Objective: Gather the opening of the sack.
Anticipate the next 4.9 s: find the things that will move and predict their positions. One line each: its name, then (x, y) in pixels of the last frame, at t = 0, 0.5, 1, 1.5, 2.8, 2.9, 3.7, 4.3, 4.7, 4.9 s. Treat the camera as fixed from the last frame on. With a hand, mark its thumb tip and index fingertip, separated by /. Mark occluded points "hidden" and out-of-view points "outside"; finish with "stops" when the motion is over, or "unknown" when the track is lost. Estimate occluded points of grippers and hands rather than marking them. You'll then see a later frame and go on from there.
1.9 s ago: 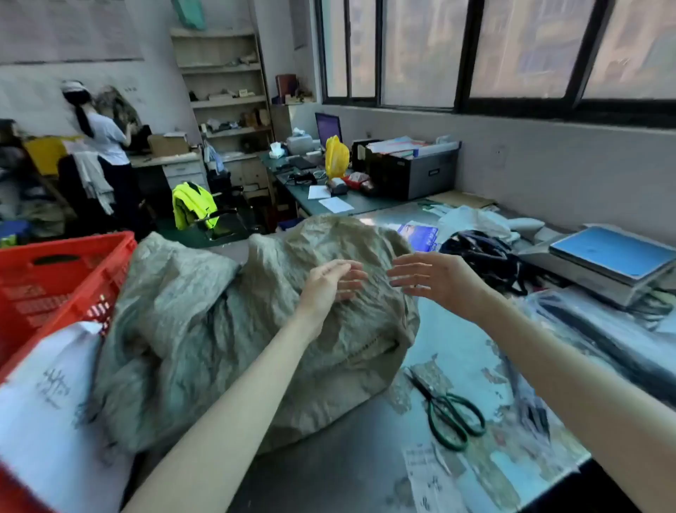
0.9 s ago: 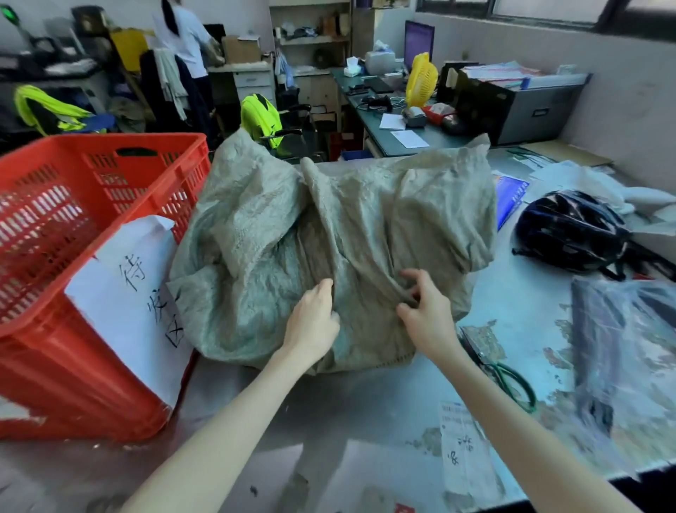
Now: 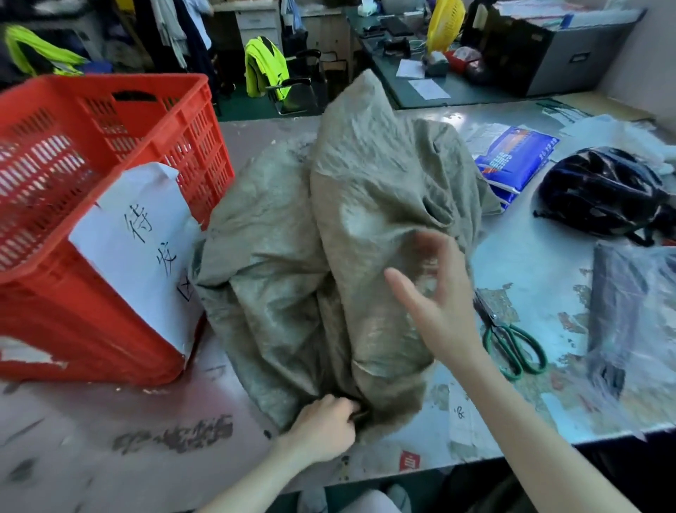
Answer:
gray-green woven sack: (338, 259) (349, 267) (361, 267) (354, 270) (337, 279) (339, 279) (347, 272) (355, 275) (360, 273) (360, 281)
left hand: (350, 418)/(363, 407) (309, 333)/(316, 317) (299, 294)/(301, 242) (276, 404)/(311, 400) unknown
right hand: (389, 270)/(407, 239) (379, 301)/(380, 288) (448, 331)/(454, 307) (348, 284)/(356, 220) (282, 401)/(303, 368) (291, 393)/(291, 386) (322, 407)/(326, 328) (281, 445)/(296, 438) (267, 406)/(284, 386) (351, 303)/(383, 271)

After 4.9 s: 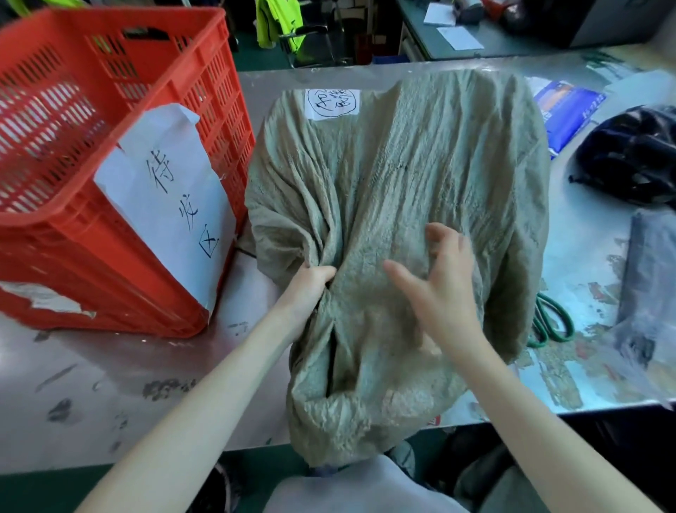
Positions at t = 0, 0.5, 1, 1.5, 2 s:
left hand: (343, 273)/(353, 268) (363, 288)/(360, 278) (362, 291)/(378, 276) (382, 293)/(394, 275) (367, 284)/(369, 295)
right hand: (385, 262)/(418, 230) (394, 295)/(405, 260) (389, 297)/(408, 257) (366, 318)/(378, 268) (410, 294)/(444, 252)

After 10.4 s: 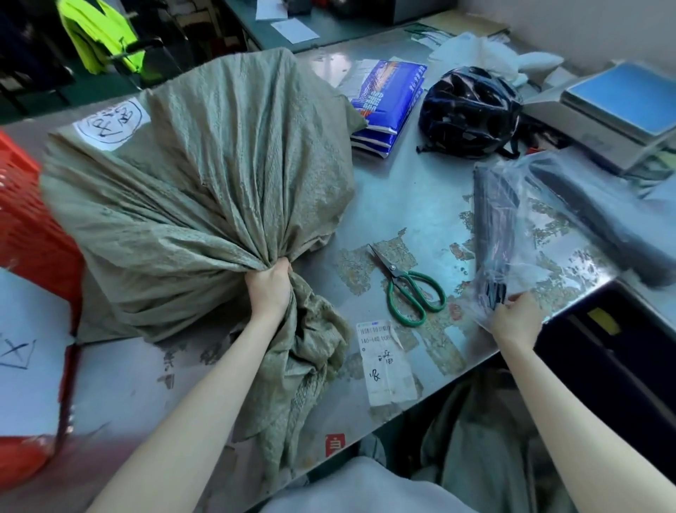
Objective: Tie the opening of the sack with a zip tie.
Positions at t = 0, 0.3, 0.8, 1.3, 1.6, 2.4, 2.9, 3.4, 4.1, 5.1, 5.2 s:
gray-green woven sack: (227, 217) (227, 216) (236, 227) (245, 240) (256, 240) (261, 246) (262, 235) stops
black zip tie: hidden hidden (470, 254) (402, 292) (405, 287) (367, 301) (305, 265) (270, 222) (267, 223) (261, 228) (261, 228)
left hand: (286, 261)/(286, 269) (286, 264)/(287, 269) (288, 271)/(285, 277) (286, 290)/(291, 296) (279, 285)/(274, 268) (225, 311)/(236, 309) (105, 308)/(120, 295) (196, 209)/(211, 219) (215, 200)/(225, 207) (221, 201)/(221, 213) (223, 201)/(223, 213)
right hand: (509, 309)/(508, 307) (491, 298)/(478, 292) (428, 253)/(422, 244) (341, 252)/(314, 243) (323, 291)/(316, 300) (254, 286)/(287, 288) (335, 252)/(333, 255) (270, 197)/(267, 197) (240, 198)/(229, 181) (243, 192)/(246, 193) (240, 193)/(243, 194)

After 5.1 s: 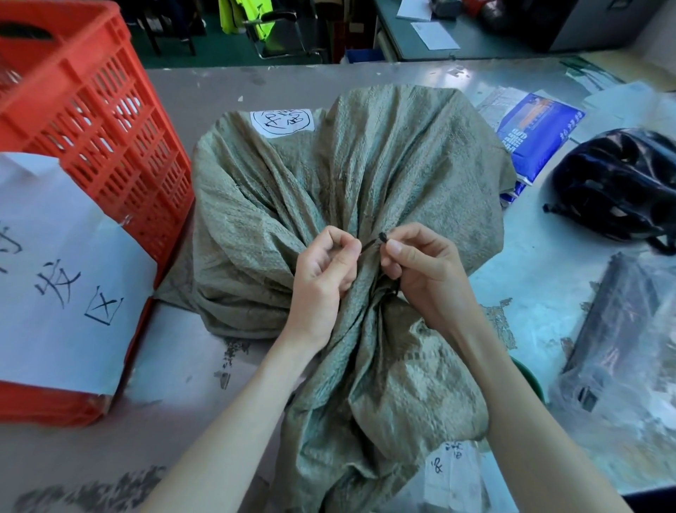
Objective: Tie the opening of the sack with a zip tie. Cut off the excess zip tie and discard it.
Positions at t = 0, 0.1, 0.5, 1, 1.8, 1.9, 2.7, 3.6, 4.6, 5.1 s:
black zip tie: (393, 290) (392, 289) (391, 287) (388, 289) (381, 250) (389, 248) (424, 243) (398, 214) (239, 281) (228, 289)
green-handled scissors: (526, 379) (526, 379) (526, 379) (526, 379) (526, 379) (526, 379) (526, 379) (526, 379) (492, 367) (541, 306)
left hand: (355, 242)/(352, 257) (356, 242)/(354, 257) (353, 240)/(352, 256) (350, 247)/(346, 251) (379, 258)/(368, 257) (377, 262)/(365, 262) (357, 293)/(343, 293) (362, 297)/(344, 312) (327, 286)/(338, 311) (304, 284)/(308, 316)
right hand: (389, 245)/(388, 244) (386, 246)/(384, 243) (376, 252)/(381, 248) (356, 260)/(360, 261) (401, 212)/(415, 248) (417, 203)/(432, 237) (526, 156)/(540, 183) (473, 139)/(472, 188) (491, 380)/(511, 371) (517, 282)/(486, 266)

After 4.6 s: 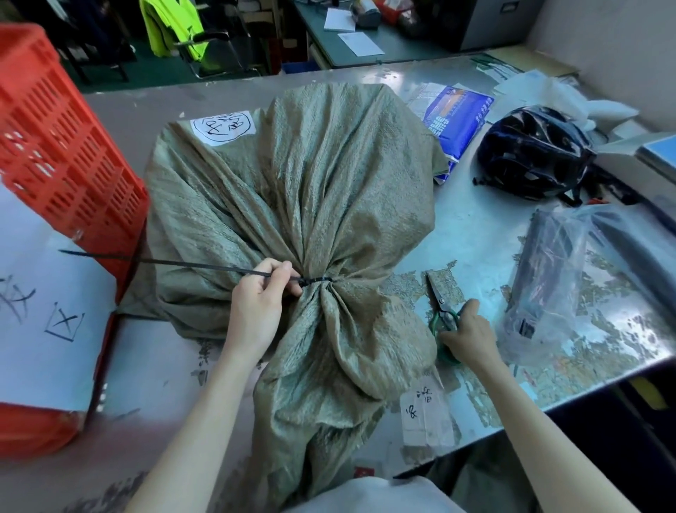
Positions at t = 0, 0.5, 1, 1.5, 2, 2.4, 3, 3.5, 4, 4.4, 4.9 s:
black zip tie: (201, 265) (191, 274) (181, 274) (173, 282) (166, 303) (153, 305) (190, 318) (277, 316) (400, 396) (294, 439) outside
green-handled scissors: (445, 317) (433, 214) (319, 328) (323, 331) (313, 318) (318, 317) (424, 306) (459, 331) (459, 337) (459, 337) hidden
left hand: (285, 261)/(298, 281) (263, 261)/(272, 290) (246, 259)/(261, 283) (246, 261)/(265, 284) (247, 271)/(276, 281) (239, 274)/(262, 288) (270, 294)/(290, 326) (357, 349)/(377, 384) (400, 455)/(370, 488) outside outside
right hand: (447, 330)/(462, 319) (421, 207)/(405, 208) (315, 307)/(296, 345) (324, 311)/(305, 355) (310, 302)/(300, 340) (309, 309)/(306, 330) (407, 318)/(390, 301) (457, 353)/(464, 321) (400, 362)/(405, 380) (334, 369)/(323, 391) outside

